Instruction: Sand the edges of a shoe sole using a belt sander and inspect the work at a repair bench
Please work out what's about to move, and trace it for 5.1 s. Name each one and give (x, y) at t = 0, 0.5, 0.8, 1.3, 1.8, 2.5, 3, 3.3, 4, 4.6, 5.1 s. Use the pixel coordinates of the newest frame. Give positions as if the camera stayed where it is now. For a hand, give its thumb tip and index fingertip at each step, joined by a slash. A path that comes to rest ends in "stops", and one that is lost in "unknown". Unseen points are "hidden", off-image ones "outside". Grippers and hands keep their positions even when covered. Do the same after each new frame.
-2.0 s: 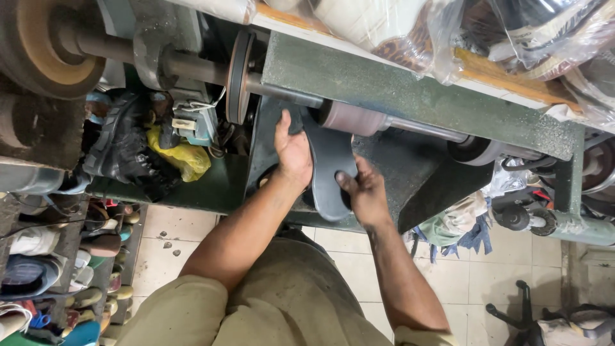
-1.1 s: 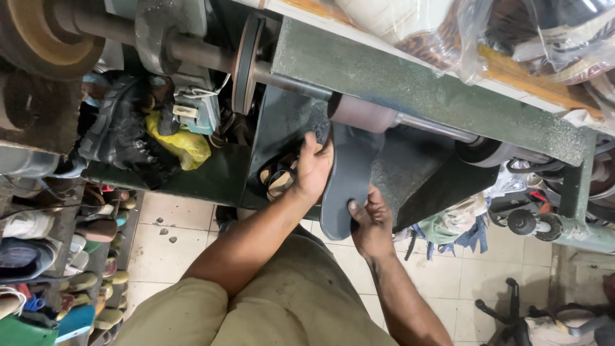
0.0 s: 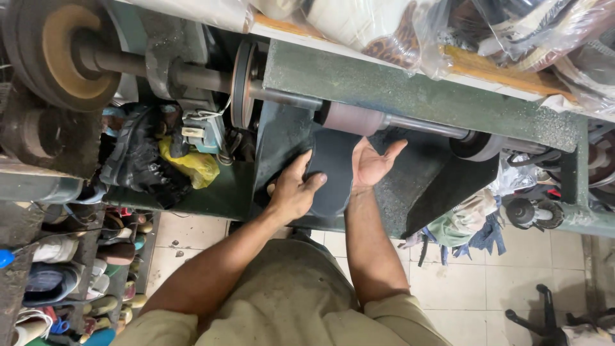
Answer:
black rubber shoe sole: (332, 157) (326, 172) (324, 182) (333, 159) (334, 169) (341, 140) (320, 185) (333, 168) (327, 145) (341, 180) (349, 148)
left hand: (324, 175)/(311, 148) (318, 193)/(308, 163) (310, 211)/(300, 183) (322, 174)/(313, 152) (322, 192)/(311, 166) (338, 146)/(334, 130) (330, 172)/(338, 134) (311, 202)/(298, 178) (311, 147)/(307, 130) (322, 198)/(326, 174) (335, 151)/(330, 136)
right hand: (404, 148)/(365, 117) (399, 161)/(354, 127) (402, 157)/(353, 122) (397, 146)/(368, 113) (412, 156)/(364, 123) (394, 151)/(351, 122) (317, 193)/(325, 195) (346, 168)/(344, 159) (384, 144)/(341, 116) (385, 165)/(356, 135) (397, 147)/(384, 121)

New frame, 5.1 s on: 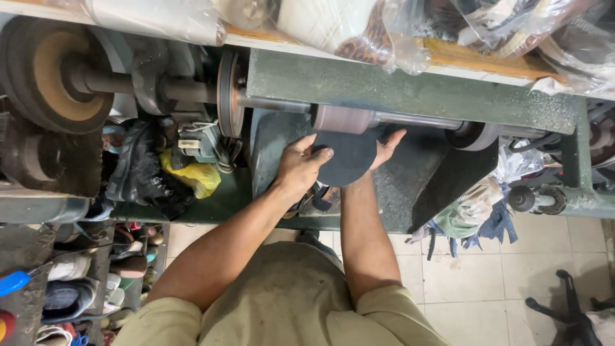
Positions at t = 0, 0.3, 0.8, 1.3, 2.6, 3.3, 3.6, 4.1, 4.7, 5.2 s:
black rubber shoe sole: (346, 146) (346, 146) (346, 180) (339, 159) (341, 172) (340, 167) (342, 169) (343, 198) (342, 166) (337, 192)
left hand: (332, 151)/(326, 136) (334, 150)/(328, 133) (324, 211)/(322, 189) (328, 178)/(326, 160) (324, 201)/(326, 176) (280, 115)/(332, 102) (287, 128)/(333, 119) (274, 140)/(335, 123) (290, 118)/(309, 106) (325, 172)/(325, 158)
right hand: (395, 141)/(380, 116) (398, 142)/(367, 109) (397, 177)/(354, 147) (389, 146)/(342, 114) (400, 154)/(363, 120) (354, 158)/(355, 140) (358, 159)/(358, 142) (351, 192)/(352, 171) (354, 153)/(353, 139) (334, 195)/(343, 176)

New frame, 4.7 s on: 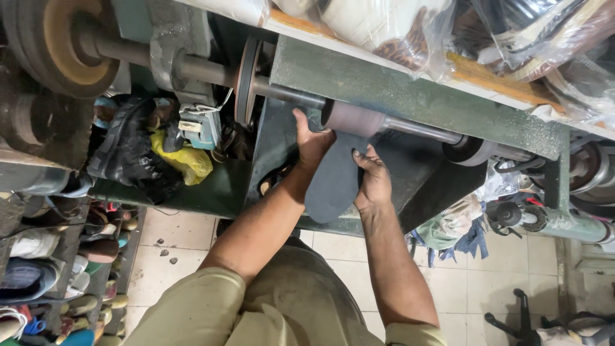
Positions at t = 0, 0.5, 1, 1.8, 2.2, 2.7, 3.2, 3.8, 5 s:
black rubber shoe sole: (340, 165) (333, 190) (324, 176) (320, 195) (327, 175) (327, 171) (324, 189) (330, 184) (322, 181)
left hand: (293, 112)/(314, 103) (323, 169)/(323, 156) (318, 167)/(318, 152) (314, 190)/(317, 171) (323, 157)/(317, 143) (318, 152)/(312, 136) (325, 183)/(326, 165) (325, 181)/(322, 179) (321, 170)/(320, 148)
right hand: (354, 154)/(354, 140) (331, 192)/(341, 174) (395, 147)/(356, 115) (394, 166)/(354, 132) (390, 149)/(344, 118) (383, 151)/(347, 123) (398, 158)/(353, 123) (398, 158)/(357, 127) (382, 156)/(345, 130)

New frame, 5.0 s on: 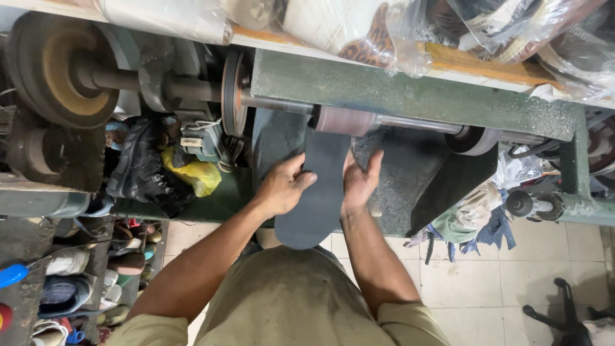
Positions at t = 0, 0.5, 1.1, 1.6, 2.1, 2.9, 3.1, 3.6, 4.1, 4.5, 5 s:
black rubber shoe sole: (322, 185) (317, 191) (323, 173) (325, 178) (332, 180) (345, 190) (355, 195) (346, 177) (348, 151) (364, 150) (351, 173)
left hand: (321, 174)/(319, 151) (315, 190)/(315, 162) (316, 159)/(312, 139) (318, 161)/(313, 150) (271, 121)/(323, 112) (285, 148)/(329, 130) (304, 150)/(338, 133) (298, 124)/(347, 116) (298, 134)/(350, 129) (349, 159)/(347, 137) (351, 167)/(345, 141)
right hand: (380, 155)/(340, 131) (397, 157)/(342, 129) (389, 150)/(337, 128) (331, 193)/(336, 157) (343, 193)/(351, 163) (357, 217)/(362, 183) (366, 221)/(373, 190) (354, 187)/(364, 161) (368, 141)/(373, 130) (371, 160)/(371, 167) (356, 182)/(358, 166)

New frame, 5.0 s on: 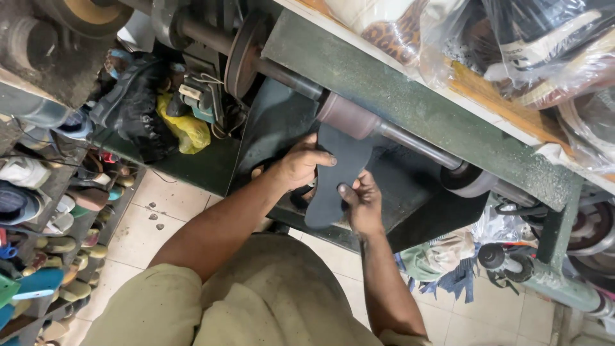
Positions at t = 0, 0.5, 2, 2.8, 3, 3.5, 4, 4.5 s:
black rubber shoe sole: (336, 173) (351, 178) (582, 322) (609, 334) (587, 302) (597, 335) (582, 287) (576, 285)
left hand: (338, 168)/(340, 141) (339, 195)/(359, 156) (570, 296)/(582, 278) (582, 315)/(590, 287) (574, 287)/(582, 271) (568, 308)/(571, 275) (570, 287)/(580, 269) (554, 274)/(554, 260)
right hand: (338, 184)/(345, 168) (360, 178)/(367, 173) outside/(598, 331) outside (601, 323)/(607, 310) outside (593, 297)/(595, 287) (588, 302)/(591, 287)

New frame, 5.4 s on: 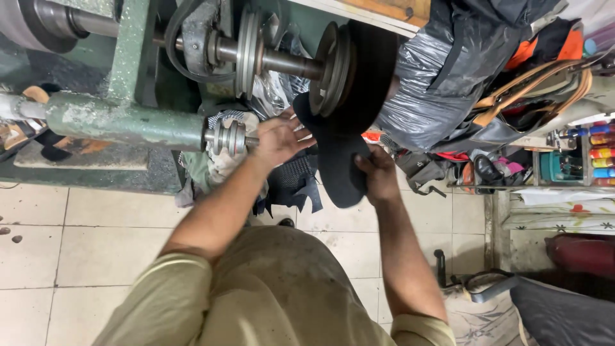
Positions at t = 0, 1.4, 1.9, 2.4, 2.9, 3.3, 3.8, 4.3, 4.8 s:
black rubber shoe sole: (337, 152) (343, 165) (332, 160) (350, 197) (338, 186) (350, 171) (359, 141) (354, 164) (347, 148)
left hand: (291, 125)/(299, 112) (333, 156)/(345, 132) (321, 136)/(316, 115) (337, 178)/(333, 140) (325, 167)/(319, 128) (341, 158)/(345, 134) (335, 147)/(347, 132) (344, 154)/(350, 141) (342, 150)/(347, 141)
right hand: (353, 158)/(356, 150) (355, 172)/(361, 158) (346, 165)/(348, 148) (367, 225)/(369, 203) (355, 212)/(354, 189) (361, 188)/(362, 176) (372, 146)/(377, 142) (355, 190)/(379, 168) (359, 140)/(361, 131)

